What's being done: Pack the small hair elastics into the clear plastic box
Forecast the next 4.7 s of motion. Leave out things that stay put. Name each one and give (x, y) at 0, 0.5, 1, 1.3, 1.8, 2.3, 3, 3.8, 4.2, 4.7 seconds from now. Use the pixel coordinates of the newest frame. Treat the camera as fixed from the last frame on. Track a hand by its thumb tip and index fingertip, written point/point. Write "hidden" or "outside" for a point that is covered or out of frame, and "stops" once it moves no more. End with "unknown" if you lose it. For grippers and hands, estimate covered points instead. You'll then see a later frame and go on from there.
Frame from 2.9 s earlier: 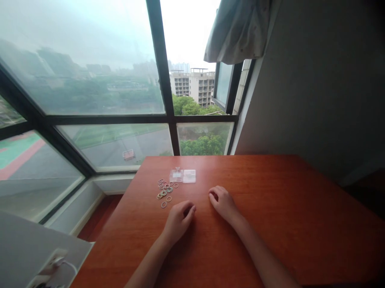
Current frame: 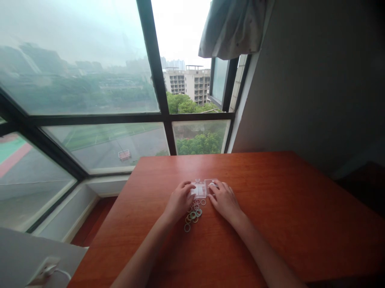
bunch of colourful hair elastics: (194, 212) (194, 212) (198, 213) (196, 214) (205, 209) (200, 206) (201, 204) (203, 204) (202, 209) (202, 209)
left hand: (192, 194)/(197, 189) (186, 194)/(189, 194) (193, 212)/(198, 212) (185, 238)/(190, 219) (198, 211)/(201, 211) (189, 201)/(194, 193) (191, 220)/(193, 223) (191, 202)/(193, 202) (188, 199)/(191, 199) (183, 197)/(185, 198)
right hand: (210, 195)/(208, 189) (209, 192)/(207, 186) (207, 192)/(206, 185) (207, 206)/(205, 200) (211, 201)/(209, 200) (205, 210)/(203, 204) (209, 203)/(206, 200) (210, 197)/(206, 193) (213, 194)/(208, 191) (214, 203)/(211, 204)

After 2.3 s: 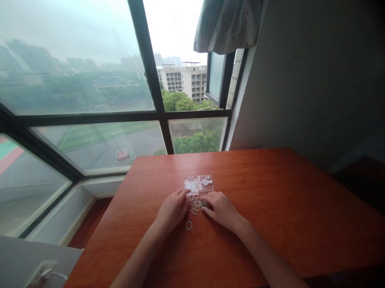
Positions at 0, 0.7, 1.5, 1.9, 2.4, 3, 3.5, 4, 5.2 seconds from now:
left hand: (187, 201)/(192, 192) (189, 219)/(191, 222) (188, 202)/(191, 201) (186, 198)/(189, 199) (181, 197)/(182, 197) (187, 208)/(188, 211) (189, 209)/(190, 213) (189, 208)/(192, 211) (191, 209)/(195, 211)
right hand: (203, 209)/(201, 203) (207, 202)/(204, 199) (207, 196)/(204, 192) (211, 193)/(206, 190) (211, 202)/(209, 203) (207, 209)/(204, 208) (202, 201)/(200, 202) (203, 206)/(200, 206) (204, 206)/(200, 206)

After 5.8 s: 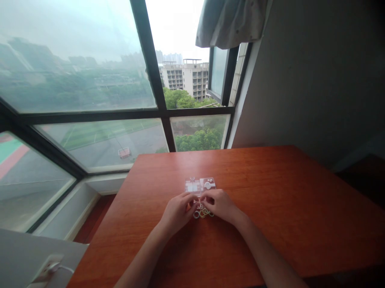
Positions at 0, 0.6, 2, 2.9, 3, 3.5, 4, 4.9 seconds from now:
small pale pink hair elastic: (199, 197) (199, 196) (202, 189) (201, 187) (193, 182) (189, 184) (190, 185) hidden
small pale pink hair elastic: hidden hidden hidden hidden hidden hidden (199, 202) (201, 189)
left hand: (195, 205)/(199, 203) (196, 203)/(198, 203) (199, 191)/(200, 191) (197, 189)/(198, 191) (191, 184)/(193, 185) (187, 185)/(188, 187) (189, 186)/(190, 188) (198, 191)/(199, 193)
right hand: (203, 203)/(201, 202) (201, 200)/(199, 200) (206, 191)/(206, 192) (204, 189)/(203, 190) (203, 192)/(201, 192) (201, 201)/(198, 203) (201, 203)/(199, 204) (204, 191)/(203, 192)

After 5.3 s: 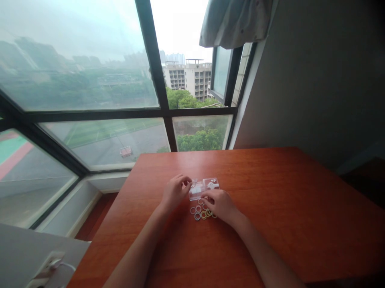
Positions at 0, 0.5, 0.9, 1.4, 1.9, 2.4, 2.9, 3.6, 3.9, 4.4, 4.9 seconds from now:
small pale pink hair elastic: (200, 202) (201, 201) (206, 191) (204, 190) (190, 183) hidden hidden hidden hidden hidden hidden
small pink hair elastic: hidden hidden hidden hidden (198, 208) (202, 199) (204, 188) (192, 182) (191, 182) hidden hidden
small pink hair elastic: hidden hidden hidden hidden hidden hidden hidden hidden (203, 203) (204, 202) (204, 190)
left hand: (190, 184)/(192, 185) (190, 184)/(192, 185) (199, 188)/(198, 191) (203, 192)/(204, 194) (188, 184)/(189, 185) (190, 184)/(191, 183) (202, 189)/(202, 192) (190, 183)/(191, 184) (189, 184)/(191, 184) (191, 186)/(193, 186) (202, 193)/(202, 195)
right hand: (203, 199)/(202, 200) (203, 204)/(203, 206) (206, 195)/(206, 197) (206, 194)/(205, 195) (200, 207)/(200, 207) (204, 199)/(204, 200) (207, 190)/(207, 192) (210, 199)/(207, 200) (208, 201)/(206, 202) (206, 202)/(206, 203) (207, 191)/(207, 192)

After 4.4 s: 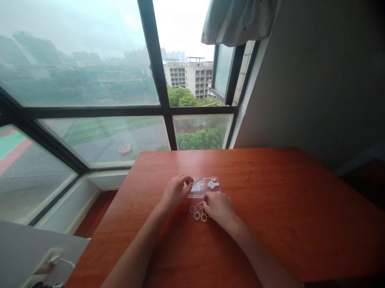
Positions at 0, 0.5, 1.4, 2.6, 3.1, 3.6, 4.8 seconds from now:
small pink hair elastic: (204, 201) (204, 189) (190, 182) hidden hidden hidden hidden
small pink hair elastic: hidden hidden (200, 202) (200, 203) (201, 200) (201, 202) (203, 188)
left hand: (191, 184)/(193, 184) (202, 191)/(202, 194) (190, 183)/(190, 178) (192, 186)/(194, 186) (192, 188)/(195, 187) (190, 186)/(192, 185) (202, 190)/(202, 191)
right hand: (205, 201)/(206, 202) (207, 190)/(207, 190) (215, 195)/(213, 197) (202, 204)/(201, 205) (203, 200)/(202, 202) (202, 203)/(202, 204) (205, 191)/(204, 192)

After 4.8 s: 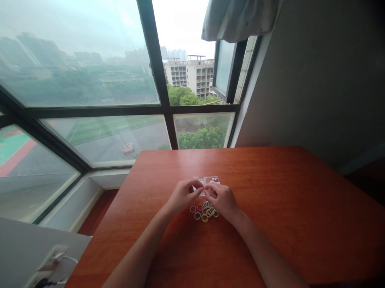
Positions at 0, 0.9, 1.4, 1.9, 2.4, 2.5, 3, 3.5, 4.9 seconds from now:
small pink hair elastic: (204, 188) (191, 181) hidden hidden hidden hidden hidden hidden hidden
small pink hair elastic: (200, 207) (199, 207) (202, 186) (199, 182) (198, 180) hidden hidden hidden hidden
small light pink hair elastic: (193, 209) (193, 209) (193, 209) (193, 209) (193, 209) (193, 209) (193, 208) (194, 205) (195, 190)
left hand: (202, 189)/(203, 191) (188, 181)/(190, 182) (198, 187)/(199, 187) (198, 183)/(200, 184) (195, 182)/(197, 183) (193, 185)/(195, 186) (188, 206)/(192, 211) (189, 208)/(187, 214) (192, 192)/(193, 197)
right hand: (205, 190)/(205, 191) (202, 205)/(202, 207) (205, 190)/(205, 191) (208, 187)/(207, 187) (210, 192)/(209, 193) (211, 195)/(210, 196) (202, 209)/(197, 210) (204, 208)/(201, 209) (202, 210)/(200, 211)

